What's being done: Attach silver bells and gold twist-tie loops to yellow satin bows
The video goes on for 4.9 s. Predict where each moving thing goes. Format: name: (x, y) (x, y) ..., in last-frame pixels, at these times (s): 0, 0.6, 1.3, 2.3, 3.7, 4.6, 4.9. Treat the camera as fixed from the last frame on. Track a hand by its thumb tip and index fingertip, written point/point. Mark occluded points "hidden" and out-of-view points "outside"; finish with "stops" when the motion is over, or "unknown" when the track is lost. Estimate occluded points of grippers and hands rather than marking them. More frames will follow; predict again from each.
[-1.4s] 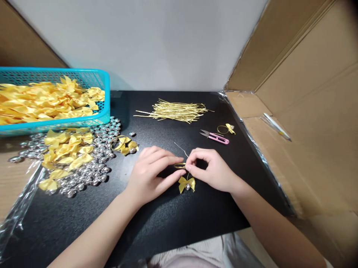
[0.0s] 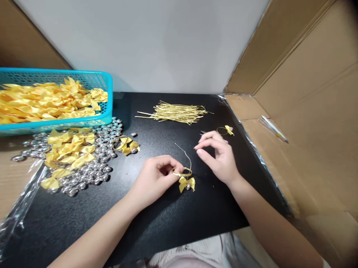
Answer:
gold twist-tie loop: (183, 172) (182, 176) (182, 174) (188, 173) (187, 168) (187, 169) (194, 160)
left hand: (183, 170)/(181, 175) (183, 170)/(182, 175) (181, 170)/(181, 176) (183, 170)/(182, 175) (182, 166)/(184, 168) (181, 164)/(183, 167) (184, 177)/(179, 174)
right hand: (199, 150)/(196, 153) (185, 170)/(187, 172) (192, 165)/(188, 163) (188, 167)/(188, 171) (185, 163)/(185, 165) (186, 162)/(184, 166) (192, 154)/(191, 159)

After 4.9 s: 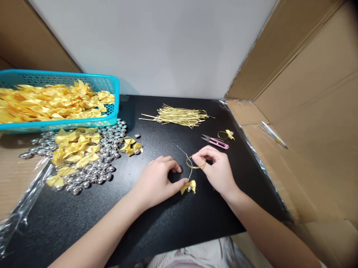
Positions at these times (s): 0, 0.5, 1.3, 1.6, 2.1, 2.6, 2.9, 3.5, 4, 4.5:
yellow satin bow with silver bell: (189, 187) (185, 168) (184, 164) stops
gold twist-tie loop: (196, 162) (195, 165) (189, 174) (189, 174) (188, 177) (188, 174) stops
left hand: (185, 179)/(180, 176) (180, 168)/(178, 173) (184, 165)/(177, 169) (185, 167)/(178, 169) (186, 171)/(180, 167) (185, 167)/(180, 166) (187, 168)/(180, 167) (187, 169)/(180, 168) (188, 168)/(180, 167) (183, 170)/(178, 167)
right hand: (193, 156)/(193, 162) (191, 160)/(191, 164) (187, 165)/(187, 170) stops

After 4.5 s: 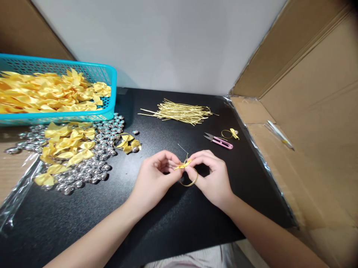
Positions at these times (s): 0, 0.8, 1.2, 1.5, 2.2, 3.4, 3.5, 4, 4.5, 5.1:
yellow satin bow with silver bell: (183, 165) (185, 168) (186, 172) (188, 174) (179, 162) (184, 158) (186, 159) (187, 160) (181, 163) (175, 158)
gold twist-tie loop: (189, 176) (181, 181) (183, 184) (185, 186) (179, 169) (189, 168) (190, 169) (189, 165) (180, 163) (170, 162)
needle with thread: (182, 148) (182, 148) (182, 152) (185, 163) (179, 184) hidden hidden hidden (183, 171) (185, 185)
left hand: (185, 171)/(179, 168) (185, 172)/(178, 169) (186, 176)/(180, 174) (187, 179)/(181, 177) (182, 164)/(174, 160) (183, 170)/(186, 177) (185, 172)/(188, 179) (185, 171)/(187, 180) (183, 166)/(167, 164) (176, 157)/(160, 157)
right hand: (188, 167)/(187, 172) (198, 158)/(192, 167) (190, 156)/(184, 158) (191, 162)/(186, 161) (185, 174)/(174, 164) (185, 164)/(185, 162) (187, 163)/(186, 165) (187, 160)/(188, 166) (185, 163)/(186, 170) (185, 185)/(190, 189)

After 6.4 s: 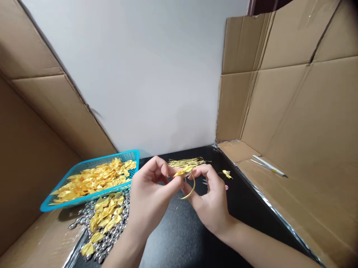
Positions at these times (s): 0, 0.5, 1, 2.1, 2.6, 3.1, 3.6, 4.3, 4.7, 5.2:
yellow satin bow with silver bell: (183, 172) (169, 163) (176, 168) (177, 170) (151, 155) (165, 163) (179, 173) (183, 172) (184, 174) (177, 164)
gold twist-tie loop: (187, 187) (168, 178) (171, 177) (171, 178) (145, 163) (158, 170) (175, 184) (179, 177) (181, 179) (174, 173)
needle with thread: hidden hidden hidden hidden (184, 175) hidden hidden (182, 190) (181, 187) (179, 183)
left hand: (182, 177)/(165, 179) (168, 167)/(148, 173) (178, 167)/(159, 171) (176, 168)/(163, 170) (152, 157)/(144, 161) (165, 165)/(158, 168) (180, 171)/(161, 173) (185, 172)/(165, 174) (186, 174)/(167, 174) (177, 165)/(158, 171)
right hand: (181, 183)/(194, 180) (178, 166)/(178, 176) (179, 166)/(197, 178) (172, 175)/(183, 188) (182, 180)/(192, 193) (173, 186)/(185, 194) (192, 169)/(188, 164) (183, 169)/(184, 168) (185, 171)/(185, 170) (177, 172)/(182, 176)

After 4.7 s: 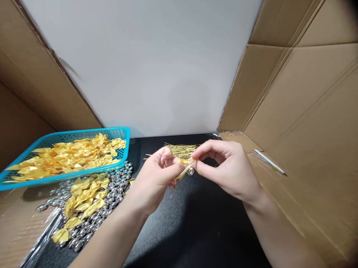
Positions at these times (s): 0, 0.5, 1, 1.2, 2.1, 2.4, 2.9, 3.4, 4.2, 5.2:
yellow satin bow with silver bell: (189, 165) (181, 152) (182, 153) (180, 153) (177, 153) stops
gold twist-tie loop: (184, 172) (176, 163) (175, 165) (172, 162) (168, 159) (165, 158) (164, 160) (163, 167) (167, 161) (171, 159)
needle with thread: (185, 183) (182, 178) (180, 173) (180, 173) (180, 171) hidden hidden hidden (199, 139) hidden
left hand: (192, 166)/(166, 164) (181, 154)/(154, 158) (182, 154)/(159, 158) (180, 152)/(161, 158) (177, 151)/(169, 155) (177, 153)/(165, 154) (176, 154)/(160, 155) (177, 156)/(164, 156) (176, 152)/(166, 158) (178, 152)/(156, 153)
right hand: (190, 162)/(191, 161) (180, 162)/(186, 169) (181, 158)/(187, 174) (180, 158)/(179, 173) (178, 157)/(181, 164) (181, 166)/(180, 150) (169, 168)/(173, 165) (172, 164)/(178, 167) (200, 133)/(204, 134) (184, 144)/(178, 148)

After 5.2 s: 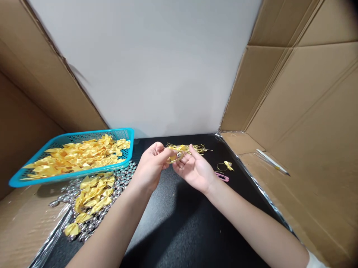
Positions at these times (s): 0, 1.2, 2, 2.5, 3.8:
yellow satin bow with silver bell: (178, 154) (170, 145) (180, 152) (180, 151) (182, 153)
gold twist-tie loop: (173, 158) (163, 152) (171, 159) stops
left hand: (180, 151)/(159, 152) (172, 144)/(163, 151) (183, 150)/(173, 157) (180, 150)/(166, 161) (183, 154)/(174, 156)
right hand: (186, 144)/(180, 147) (196, 147)/(192, 149) (198, 151)/(183, 151) (195, 151)/(196, 153) (196, 153)/(197, 156)

